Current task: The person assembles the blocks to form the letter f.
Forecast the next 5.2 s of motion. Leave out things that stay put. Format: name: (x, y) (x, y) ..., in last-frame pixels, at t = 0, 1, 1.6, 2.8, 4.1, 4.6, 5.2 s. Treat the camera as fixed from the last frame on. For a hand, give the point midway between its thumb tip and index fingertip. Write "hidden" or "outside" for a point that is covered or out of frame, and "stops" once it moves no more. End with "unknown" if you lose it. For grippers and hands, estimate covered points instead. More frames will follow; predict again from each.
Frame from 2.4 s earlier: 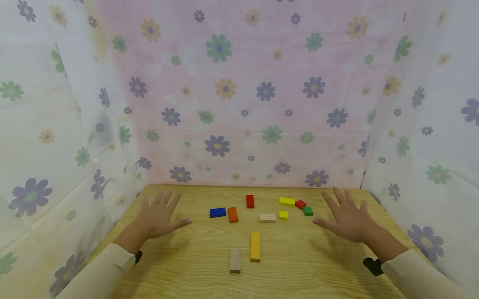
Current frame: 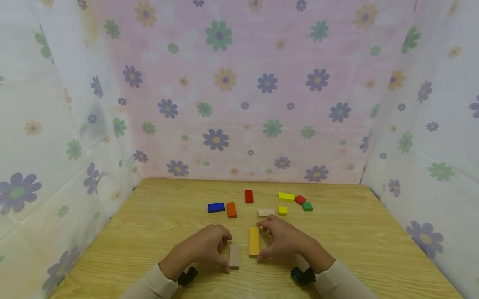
plain beige wooden block: (234, 256) (237, 256) (242, 259) (249, 261) stops
left hand: (236, 257) (240, 260) (244, 264) (250, 269) stops

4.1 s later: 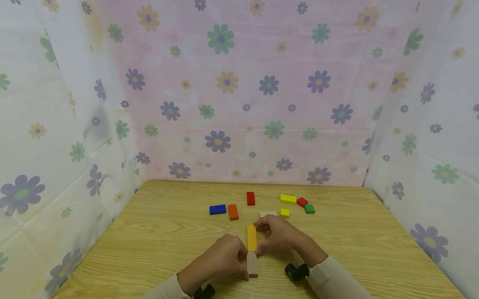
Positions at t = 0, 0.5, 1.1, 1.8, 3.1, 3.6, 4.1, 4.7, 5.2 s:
left hand: (248, 273) (248, 273) (249, 274) (248, 275) (248, 274) (247, 275) (244, 277) (248, 270) (248, 244)

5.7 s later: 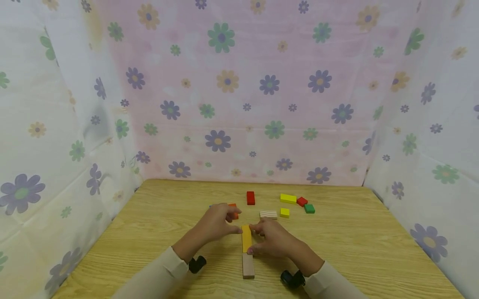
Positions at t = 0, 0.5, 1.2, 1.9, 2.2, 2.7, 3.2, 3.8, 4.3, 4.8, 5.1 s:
orange block: (234, 210) (234, 210) (234, 210) (233, 211) (233, 211) (234, 211) (238, 209) (245, 212) (245, 216) stops
left hand: (247, 224) (244, 212) (238, 209) (236, 212) (236, 212) (238, 213) (241, 212) (248, 214) (249, 218) (250, 218) (251, 215)

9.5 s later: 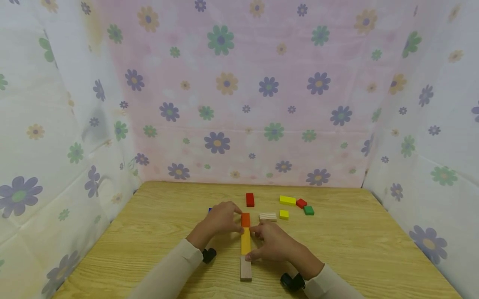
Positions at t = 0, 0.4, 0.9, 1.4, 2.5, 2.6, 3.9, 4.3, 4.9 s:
right hand: (251, 245) (250, 245) (250, 245) (251, 245) (262, 213) (264, 211) (270, 218) (269, 218) (265, 217)

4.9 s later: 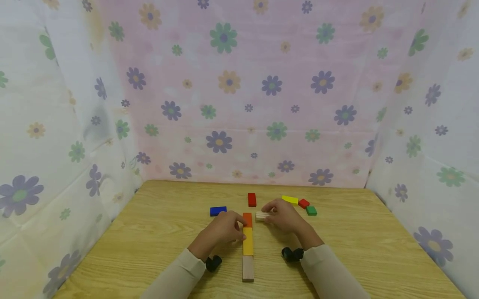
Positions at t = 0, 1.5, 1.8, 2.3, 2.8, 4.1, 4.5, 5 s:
left hand: (251, 234) (251, 234) (251, 234) (251, 234) (251, 234) (221, 206) (220, 211) (219, 213)

